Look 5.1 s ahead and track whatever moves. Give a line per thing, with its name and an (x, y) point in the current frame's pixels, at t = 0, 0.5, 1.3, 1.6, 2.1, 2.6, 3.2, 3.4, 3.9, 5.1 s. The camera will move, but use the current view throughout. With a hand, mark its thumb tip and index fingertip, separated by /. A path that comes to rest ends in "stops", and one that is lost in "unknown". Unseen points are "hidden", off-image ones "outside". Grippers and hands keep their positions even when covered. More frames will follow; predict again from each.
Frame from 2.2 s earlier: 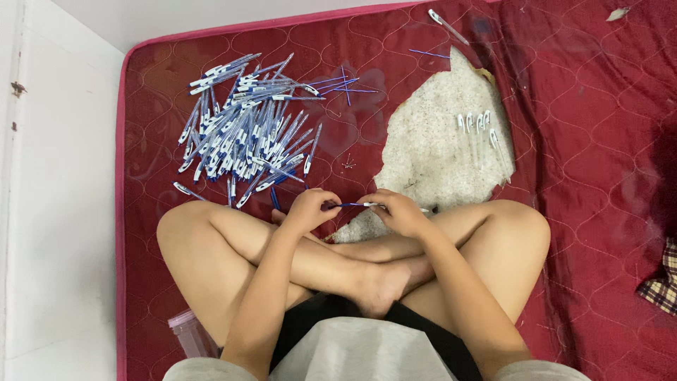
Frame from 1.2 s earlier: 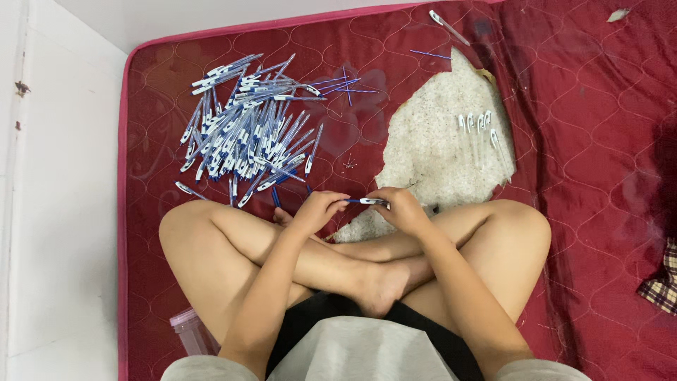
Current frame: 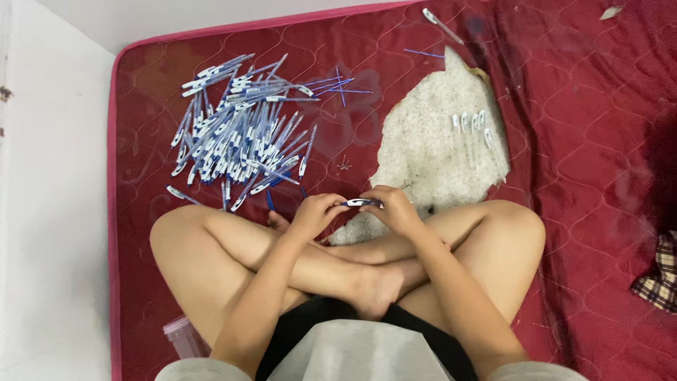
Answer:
clear pen with white clip: (370, 202) (371, 205) (370, 206) (331, 158) hidden hidden hidden hidden hidden hidden
clear pen with white clip: (492, 149) (492, 149) (492, 149) (492, 149) (492, 146) (434, 139) (388, 155) (390, 153) (380, 163) (389, 140)
left hand: (349, 207)/(347, 201) (346, 210)/(347, 206) (350, 213)/(348, 210) (305, 170)/(306, 172) (274, 152)/(263, 146) (345, 166)/(345, 163) (357, 162)/(358, 161) (360, 159)/(362, 159) (340, 151)/(343, 153) (369, 133)/(368, 131)
right hand: (361, 208)/(359, 198) (363, 210)/(358, 194) (362, 210)/(357, 197) (391, 174)/(400, 148) (499, 150)/(504, 146) (426, 148)/(424, 140) (372, 161)/(367, 156) (367, 161)/(366, 162) (364, 171)/(366, 171) (376, 141)/(368, 141)

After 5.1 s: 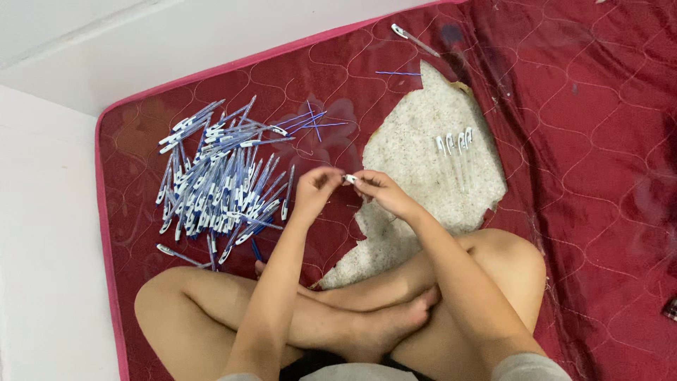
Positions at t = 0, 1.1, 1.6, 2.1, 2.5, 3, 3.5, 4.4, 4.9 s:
clear pen with white clip: (362, 183) (354, 203) (355, 212) (353, 226) (353, 232) (355, 223) (351, 235) stops
thin blue ink refill: (314, 121) (323, 204) (320, 211) (318, 218) (324, 224) (338, 214) (330, 225) (324, 229) hidden
blue pen plunger: (289, 242) (289, 242) (289, 242) (289, 242) (287, 239) (284, 236) (311, 232) (310, 226) (322, 226)
left hand: (343, 175)/(344, 171) (302, 220)/(299, 220) (300, 222)/(295, 225) (302, 219)/(297, 222) (313, 226)/(309, 225) (292, 237)/(284, 237) (312, 229)/(307, 207) (308, 218)/(309, 209) (314, 221)/(322, 218)
right hand: (353, 180)/(345, 180) (348, 189)/(340, 188) (343, 195)/(334, 197) (337, 215)/(327, 214) (336, 222)/(328, 222) (343, 213)/(338, 213) (335, 223)/(328, 224) (326, 229)/(320, 227) (331, 227)/(325, 214)

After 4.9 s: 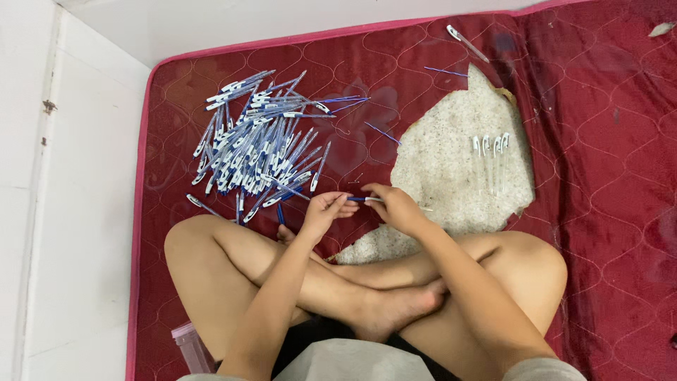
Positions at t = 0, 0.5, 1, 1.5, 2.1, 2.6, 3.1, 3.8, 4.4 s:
clear pen with white clip: (391, 202) (385, 213) (379, 201) (377, 206) (378, 207) (376, 208) (376, 204) stops
left hand: (347, 194)/(354, 194) (365, 213)/(367, 220) (351, 199)/(359, 208) (352, 202)/(355, 222) (357, 207)/(356, 213) (353, 200)/(346, 225) (352, 195)/(350, 217) (352, 198)/(354, 206) (355, 200)/(355, 210)
right hand: (365, 200)/(361, 188) (362, 220)/(355, 203) (377, 206)/(373, 202) (373, 211)/(369, 206) (375, 212)/(370, 208) (373, 213)/(366, 208) (374, 210)/(370, 205) stops

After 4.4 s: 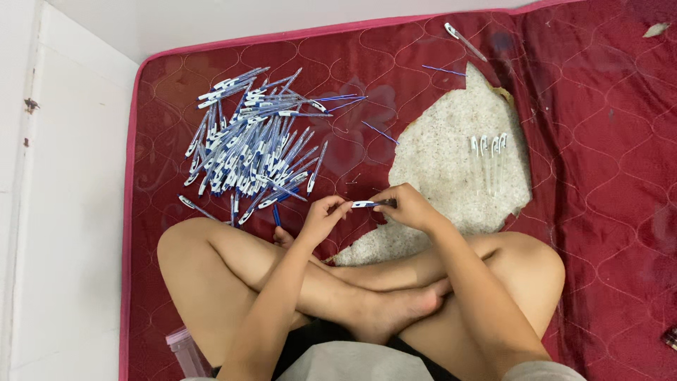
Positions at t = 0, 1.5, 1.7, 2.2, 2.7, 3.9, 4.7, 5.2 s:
clear pen with white clip: (486, 157) (477, 157) (481, 156) (392, 183) (393, 180) (418, 163) (410, 180) (407, 184)
thin blue ink refill: (380, 132) (380, 132) (380, 132) (380, 132) (380, 132) (386, 166) (378, 172) (379, 178)
left hand: (351, 202)/(352, 212) (256, 168)/(235, 161) (338, 184)/(334, 177) (356, 184)/(360, 180) (363, 187)/(365, 184) (369, 174)/(381, 167) (358, 172)/(370, 171) (368, 176)/(376, 174)
right hand: (373, 210)/(368, 204) (468, 160)/(484, 156) (481, 160)/(490, 157) (370, 183)/(365, 179) (372, 184)/(366, 180) (406, 159)/(394, 157) (395, 172)/(384, 170) (389, 177)/(378, 173)

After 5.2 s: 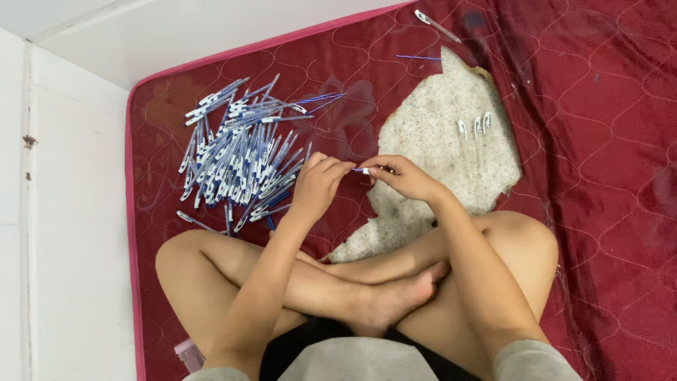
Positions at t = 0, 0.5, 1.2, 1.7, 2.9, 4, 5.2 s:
clear pen with white clip: (379, 173) (379, 175) (523, 135) (377, 220) (383, 211) (378, 215) (368, 217)
thin blue ink refill: (359, 170) (420, 146) (537, 99) (347, 213) (360, 209) (350, 214) (342, 209)
blue pen plunger: hidden hidden hidden hidden (269, 230) (332, 217) (325, 216)
left hand: (346, 170)/(354, 167) (357, 161)/(357, 145) (288, 212)/(288, 208) (322, 222)/(325, 214) (275, 225)/(266, 227) (336, 219)/(341, 213) (348, 212)/(348, 210)
right hand: (367, 169)/(356, 166) (355, 175)/(351, 169) (536, 114)/(540, 104) (355, 217)/(348, 210) (369, 212)/(363, 208) (360, 215)/(353, 210) (355, 213)/(342, 208)

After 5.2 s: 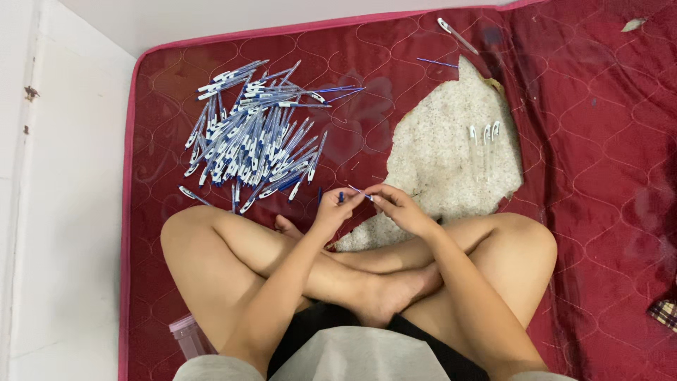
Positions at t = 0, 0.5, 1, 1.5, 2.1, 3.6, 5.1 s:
thin blue ink refill: (359, 192) (343, 198) (364, 200) (363, 205) hidden (355, 191) (357, 196)
blue pen plunger: (341, 198) (331, 190) (339, 199) (340, 199) (341, 202) (328, 187) (333, 192)
left hand: (364, 195)/(363, 194) (347, 182)/(351, 187) (364, 199)/(364, 201) (364, 205)/(364, 209) (365, 207)/(365, 211) (303, 171)/(343, 171) (310, 167)/(343, 189)
right hand: (373, 195)/(361, 189) (374, 198)/(371, 184) (373, 203)/(366, 195) (372, 207)/(366, 201) (370, 211)/(364, 203) (376, 197)/(365, 190) (371, 202)/(367, 193)

